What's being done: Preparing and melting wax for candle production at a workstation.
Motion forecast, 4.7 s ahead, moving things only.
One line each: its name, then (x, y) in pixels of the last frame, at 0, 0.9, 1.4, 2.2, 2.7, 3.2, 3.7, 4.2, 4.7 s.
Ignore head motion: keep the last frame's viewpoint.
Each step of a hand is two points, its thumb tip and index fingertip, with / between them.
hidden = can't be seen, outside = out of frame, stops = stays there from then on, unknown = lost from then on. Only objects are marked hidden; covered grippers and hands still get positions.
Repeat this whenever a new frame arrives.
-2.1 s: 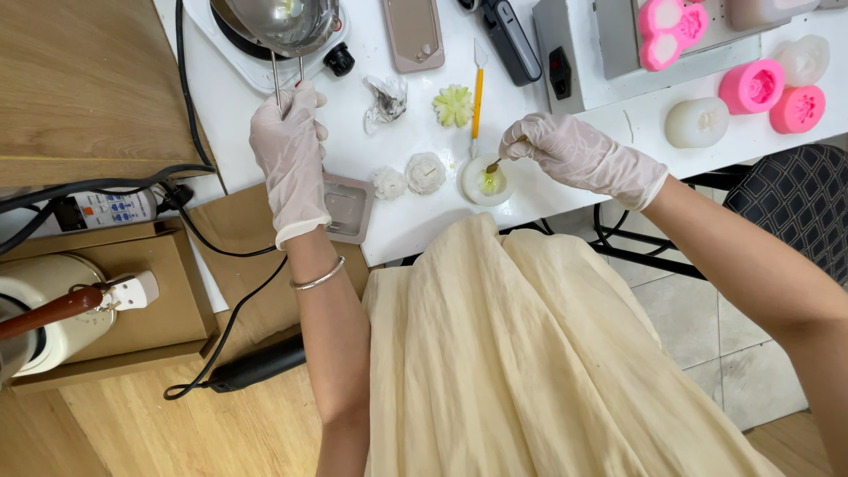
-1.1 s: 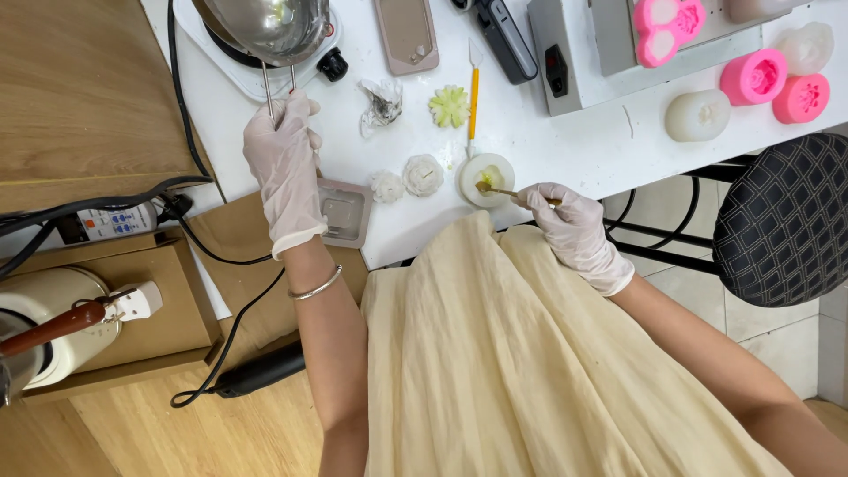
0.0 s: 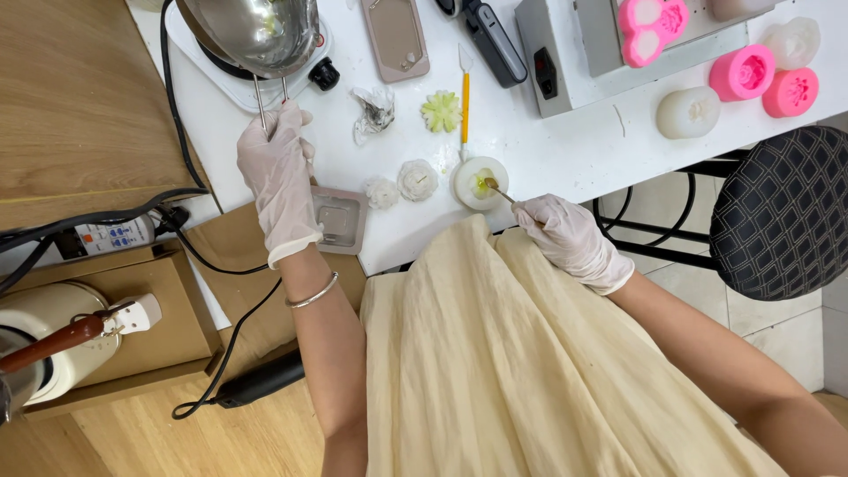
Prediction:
steel melting pot with wire handle: (256, 29) (212, 8) (202, 1) (216, 2) (191, 22) (259, 48) stops
gold spoon: (509, 199) (318, 1) (334, 21) (323, 39) (493, 89) (544, 177) (541, 187) (524, 186) (521, 188)
left hand: (291, 102)/(307, 121) (286, 106)/(301, 121) (287, 104)/(296, 113) (294, 107)/(298, 116) (281, 108)/(304, 121) (245, 146)/(261, 136) (254, 215)/(237, 198) (257, 224)/(248, 208) (260, 230)/(252, 214)
right hand: (520, 215)/(521, 212) outside outside/(364, 8) (376, 13)/(353, 26) (555, 77)/(528, 84) (592, 162)/(570, 173) (585, 181)/(569, 185) (550, 196)/(542, 192) (546, 200)/(537, 195)

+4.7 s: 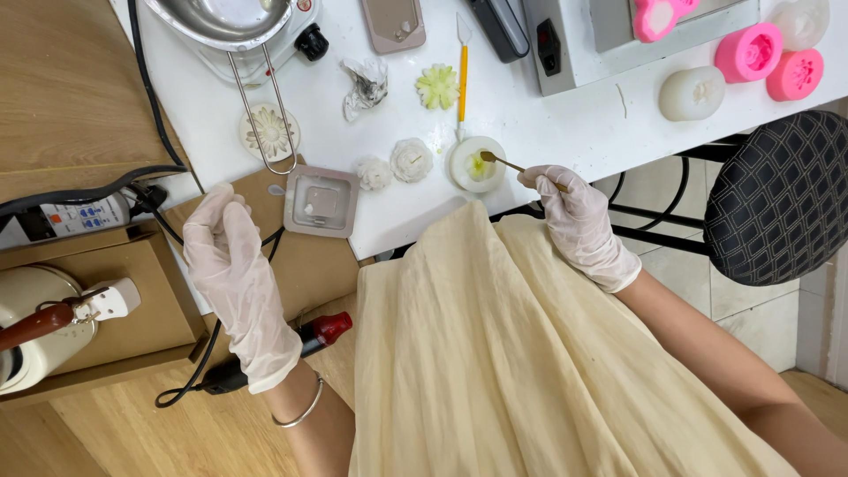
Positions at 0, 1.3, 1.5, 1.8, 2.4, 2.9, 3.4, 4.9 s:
gold spoon: (515, 167) (507, 181) (506, 183) (500, 182) (505, 185) (501, 179) outside outside
black handheld fan: (497, 23) (497, 23) (497, 23) (497, 23) (497, 23) (497, 23) (497, 23) (569, 95)
left hand: (236, 212)/(227, 194) (245, 215)/(243, 200) (247, 216)/(246, 200) (248, 215)/(245, 199) (252, 219)/(250, 204) (256, 219)/(256, 206) (246, 229)/(208, 205) (346, 230)/(337, 209)
right hand: (541, 180)/(532, 174) (516, 199)/(523, 200) (517, 199)/(524, 198) (509, 197)/(518, 198) (515, 200)/(521, 200) (511, 199)/(513, 197) (582, 43)/(551, 38) (585, 112)/(533, 108)

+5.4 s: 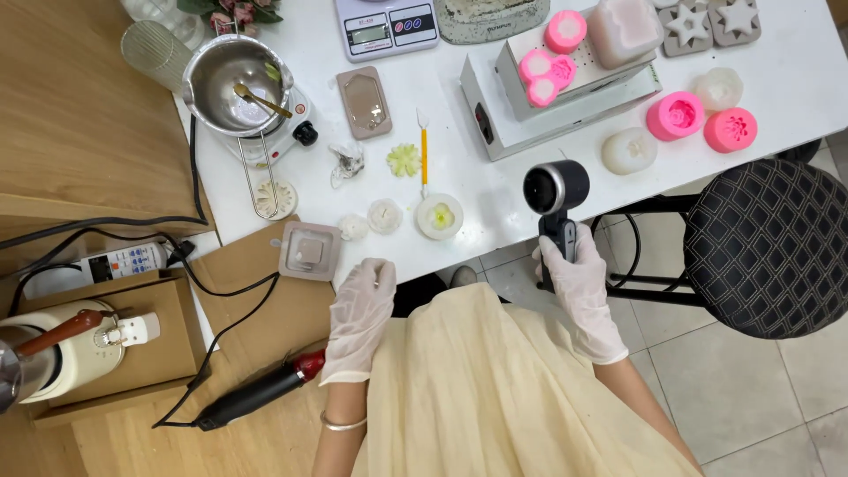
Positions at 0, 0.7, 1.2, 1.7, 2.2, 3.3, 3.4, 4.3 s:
black handheld fan: (556, 215) (513, 253) (501, 243) (503, 237) (500, 248) (498, 243) stops
left hand: (383, 278)/(384, 267) (411, 254)/(414, 246) (410, 255)/(417, 242) (408, 256)/(415, 243) (410, 256)/(417, 244) (411, 254)/(415, 245) (409, 255)/(416, 243) (416, 249)/(414, 249)
right hand: (541, 240)/(547, 233) (502, 289)/(539, 263) (491, 279)/(528, 254) (487, 274)/(524, 251) (489, 280)/(526, 256) (483, 277)/(520, 254) stops

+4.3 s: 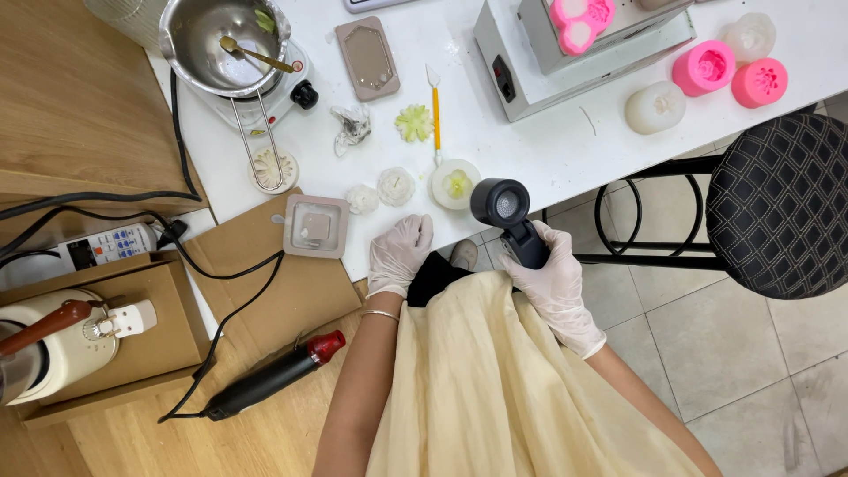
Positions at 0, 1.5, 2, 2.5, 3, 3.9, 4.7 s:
black handheld fan: (510, 221) (513, 222) (512, 218) (520, 216) (521, 211) (507, 217) (532, 200)
square taupe silicone mold: (315, 225) (292, 232) (297, 241) stops
left hand: (425, 226)/(423, 227) (366, 253)/(338, 232) (411, 243)/(416, 233) (416, 235)/(411, 242) (415, 236)/(414, 235) stops
right hand: (502, 257)/(539, 230) (506, 258)/(544, 229) (506, 256)/(543, 225) (508, 256)/(544, 224) (512, 249)/(551, 218) (503, 252)/(541, 220) (513, 240)/(550, 212)

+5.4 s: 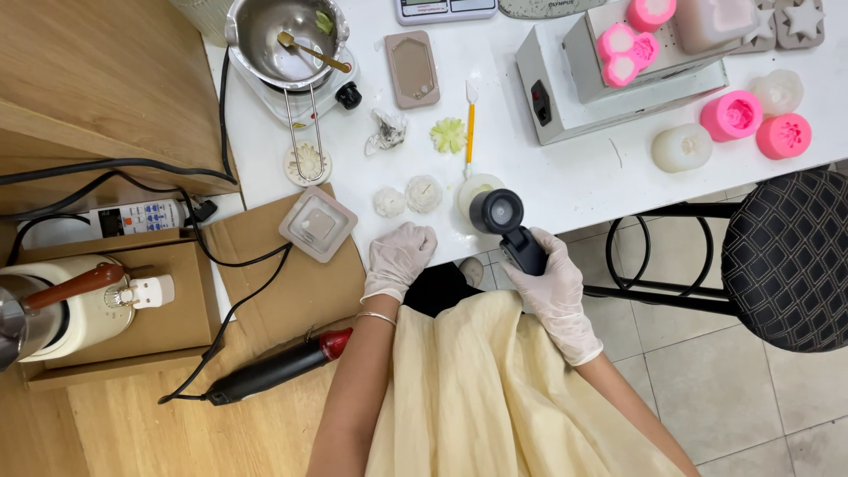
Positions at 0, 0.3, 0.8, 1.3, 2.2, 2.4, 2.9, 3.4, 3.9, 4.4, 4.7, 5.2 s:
black handheld fan: (506, 229) (519, 225) (511, 225) (520, 219) (532, 216) (529, 209) (552, 202) (529, 151) (514, 130) (511, 130) (479, 120) (479, 120)
black heat gun with red nozzle: (278, 367) (278, 367) (278, 367) (284, 366) (278, 373) (262, 354) (221, 294) (268, 271) (256, 272) (233, 233) (263, 231) (261, 179)
left hand: (427, 237)/(423, 240) (426, 238)/(423, 241) (337, 246)/(324, 234) (281, 377)/(269, 335) (309, 377)/(270, 380) (312, 377)/(248, 354) (275, 341)/(217, 294) (316, 345)/(245, 284) (302, 336)/(241, 299) (297, 327)/(241, 264) (310, 321)/(248, 250) (325, 373)/(300, 326)
right hand: (507, 263)/(539, 232) (513, 256)/(549, 227) (509, 258)/(539, 226) (520, 248)/(545, 216) (523, 247)/(536, 213) (525, 242)/(535, 213) (554, 229)/(557, 219) (535, 186)/(551, 166) (517, 164)/(534, 141) (513, 164)/(530, 141) (472, 165)/(484, 135) (336, 180)/(304, 136)

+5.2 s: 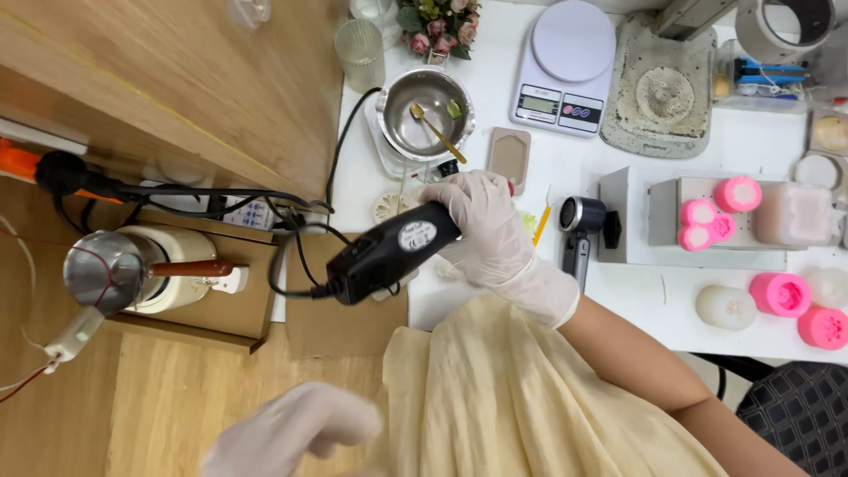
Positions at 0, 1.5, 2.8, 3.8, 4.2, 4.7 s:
gold spoon: (437, 133) (437, 133) (468, 118) (455, 121) stops
black heat gun with red nozzle: (401, 246) (309, 358) (322, 336) (322, 336) (321, 383) (322, 403)
left hand: (383, 418)/(366, 363) (294, 302)/(288, 308) (442, 183)/(453, 208) (361, 258)/(373, 258) (301, 313)/(277, 317) (347, 390)/(320, 383)
right hand: (431, 238)/(423, 198) (440, 145)/(460, 112) (489, 133)/(476, 122) (448, 176)/(447, 181) (445, 179)/(446, 187) (448, 176)/(451, 182)

